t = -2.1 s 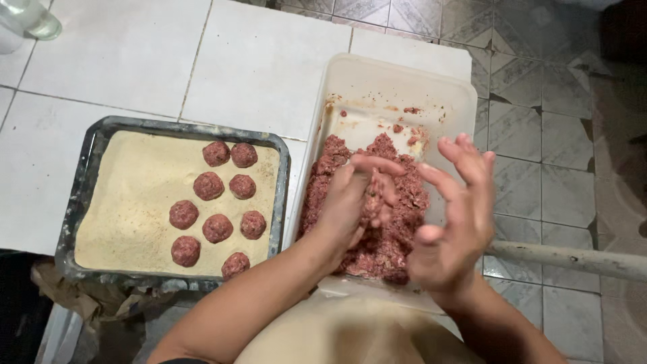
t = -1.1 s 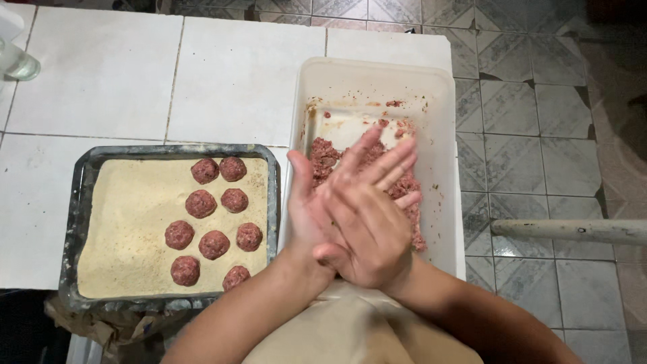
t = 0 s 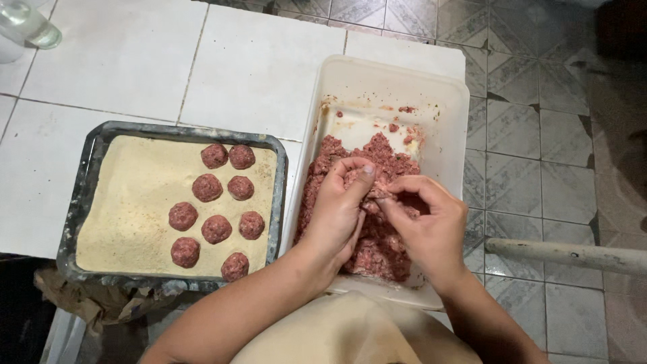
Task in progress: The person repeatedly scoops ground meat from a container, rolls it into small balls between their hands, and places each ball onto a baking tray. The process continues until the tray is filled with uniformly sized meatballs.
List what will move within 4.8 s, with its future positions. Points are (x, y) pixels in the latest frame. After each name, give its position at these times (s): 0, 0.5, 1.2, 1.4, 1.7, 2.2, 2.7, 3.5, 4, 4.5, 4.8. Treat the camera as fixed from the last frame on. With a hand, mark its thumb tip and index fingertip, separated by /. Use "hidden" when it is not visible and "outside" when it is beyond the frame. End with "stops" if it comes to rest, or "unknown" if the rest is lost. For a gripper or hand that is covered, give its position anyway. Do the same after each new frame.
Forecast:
raw meatball: (368, 192) (358, 195) (355, 190) (354, 188) (376, 207) (383, 208) (391, 209) (380, 210) (379, 198) (327, 174) (318, 196)
left hand: (368, 167)/(363, 163) (343, 153)/(364, 162) (322, 140)/(381, 141) (330, 140)/(341, 165) (305, 135)/(408, 141) (340, 133)/(362, 156) (317, 145)/(378, 141) (303, 150)/(353, 143) (298, 148)/(347, 139) (312, 136)/(339, 156) (293, 141)/(375, 143)
right hand: (385, 198)/(391, 192) (418, 186)/(422, 178) (377, 235)/(365, 183) (351, 207)/(352, 190) (353, 206)/(368, 152) (346, 265)/(348, 184) (374, 226)/(378, 209) (392, 244)/(378, 188) (414, 197)/(374, 187) (410, 235)/(374, 185) (316, 235)/(319, 177)

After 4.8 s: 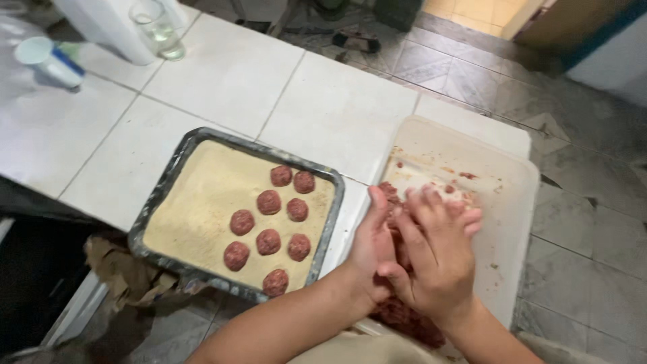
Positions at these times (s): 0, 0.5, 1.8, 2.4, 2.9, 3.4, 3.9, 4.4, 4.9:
raw meatball: (398, 243) hidden (202, 266) (209, 264) stops
left hand: (378, 187)/(451, 206) (370, 194)/(405, 215) (175, 253)/(181, 240) (408, 243)/(413, 231) (401, 242)/(405, 240) (397, 243)/(404, 239) (397, 243)/(404, 239) (401, 257)/(410, 243) (430, 237)/(426, 223)
right hand: (392, 278)/(398, 225) (358, 269)/(370, 243) unknown

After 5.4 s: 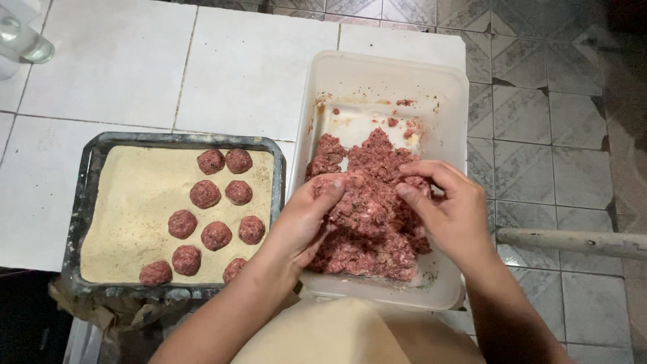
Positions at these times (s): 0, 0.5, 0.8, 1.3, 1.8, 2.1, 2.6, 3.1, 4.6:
raw meatball: (361, 205) (362, 205) (364, 208) (358, 204) (344, 207) (350, 195) (348, 200) (355, 216) (354, 200)
left hand: (345, 179)/(352, 173) (362, 211)/(352, 178) (364, 217)/(363, 187) (372, 220)/(361, 187) (350, 222)/(346, 188) (363, 206)/(356, 181) (362, 214)/(354, 186) (328, 172)/(381, 161) (317, 165)/(368, 171)
right hand: (393, 191)/(398, 178) (367, 216)/(377, 197) (376, 225)/(377, 205) (385, 221)/(388, 203) (409, 201)/(413, 184) (360, 226)/(367, 198) (386, 223)/(389, 213) (343, 264)/(355, 185) (358, 298)/(349, 220)

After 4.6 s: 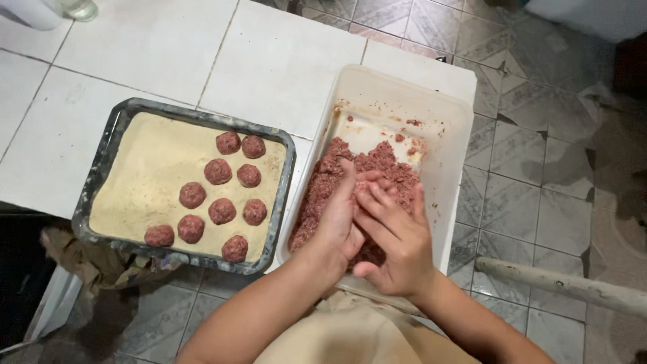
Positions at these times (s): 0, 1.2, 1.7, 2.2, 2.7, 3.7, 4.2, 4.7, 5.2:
raw meatball: (363, 197) (355, 200) (346, 193) hidden hidden (342, 191) (174, 147) (200, 132) (200, 132)
left hand: (334, 161)/(377, 176) (326, 140)/(397, 163) (343, 144)/(359, 172) (317, 156)/(357, 156) (341, 160)/(362, 189) (308, 148)/(351, 156) (132, 132)/(179, 139) (170, 108)/(174, 107) (346, 206)/(352, 192)
right hand: (356, 277)/(356, 213) (354, 226)/(377, 172) (350, 262)/(349, 207) (341, 237)/(351, 212) (331, 220)/(338, 206) (323, 193)/(325, 182) unknown

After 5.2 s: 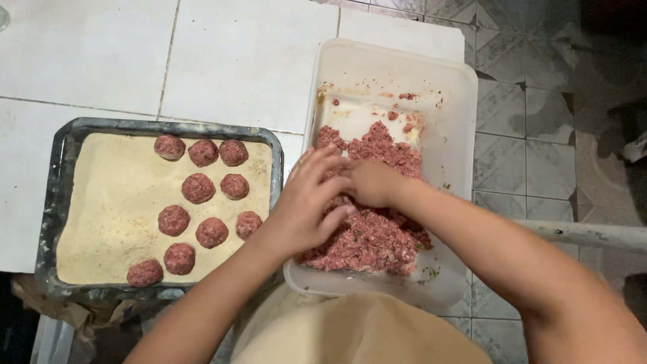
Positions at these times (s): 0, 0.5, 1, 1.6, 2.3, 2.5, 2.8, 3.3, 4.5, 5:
raw meatball: hidden hidden hidden hidden (362, 202) (365, 205) (364, 208) (363, 212) (364, 210) (364, 228)
left hand: (352, 207)/(356, 191) (352, 208)/(363, 204) (341, 207)/(349, 200) (335, 208)/(346, 198) (345, 171)/(380, 172) (335, 165)/(390, 170) (320, 170)/(378, 149) (358, 160)/(375, 191) (345, 156)/(377, 168) (336, 155)/(378, 155)
right hand: (342, 195)/(343, 192) (396, 226)/(385, 219) (394, 244)/(380, 227) (388, 267)/(386, 238) (396, 214)/(394, 205) (365, 231)/(387, 187) (325, 284)/(353, 264) (417, 297)/(377, 243) (414, 187)/(414, 168) (370, 233)/(370, 198)

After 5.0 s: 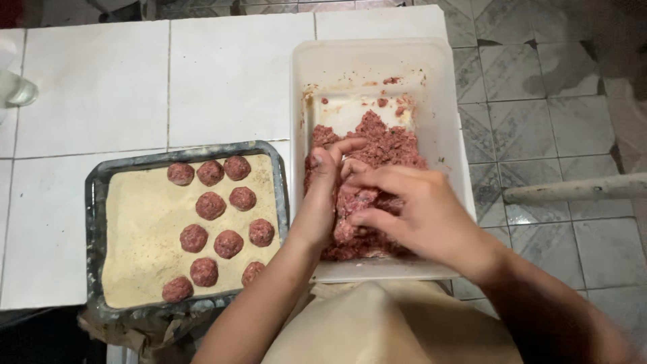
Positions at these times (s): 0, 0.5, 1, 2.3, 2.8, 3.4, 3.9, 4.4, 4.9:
raw meatball: (353, 212) (345, 202) hidden (348, 187) (343, 190) (339, 194) (336, 195) (363, 207) (330, 189)
left hand: (314, 150)/(360, 143) (323, 145)/(374, 158) (268, 158)/(313, 120) (310, 135)/(359, 133) (297, 142)/(364, 133) (313, 141)/(355, 151) (305, 142)/(339, 159) (306, 148)/(343, 143) (303, 150)/(341, 164)
right hand: (355, 215)/(349, 183) (395, 173)/(389, 159) (290, 251)/(302, 226) (332, 214)/(319, 171) (312, 240)/(302, 192) (397, 228)/(382, 184) (385, 232)/(355, 190) (342, 218)/(367, 206) (312, 219)/(316, 181)

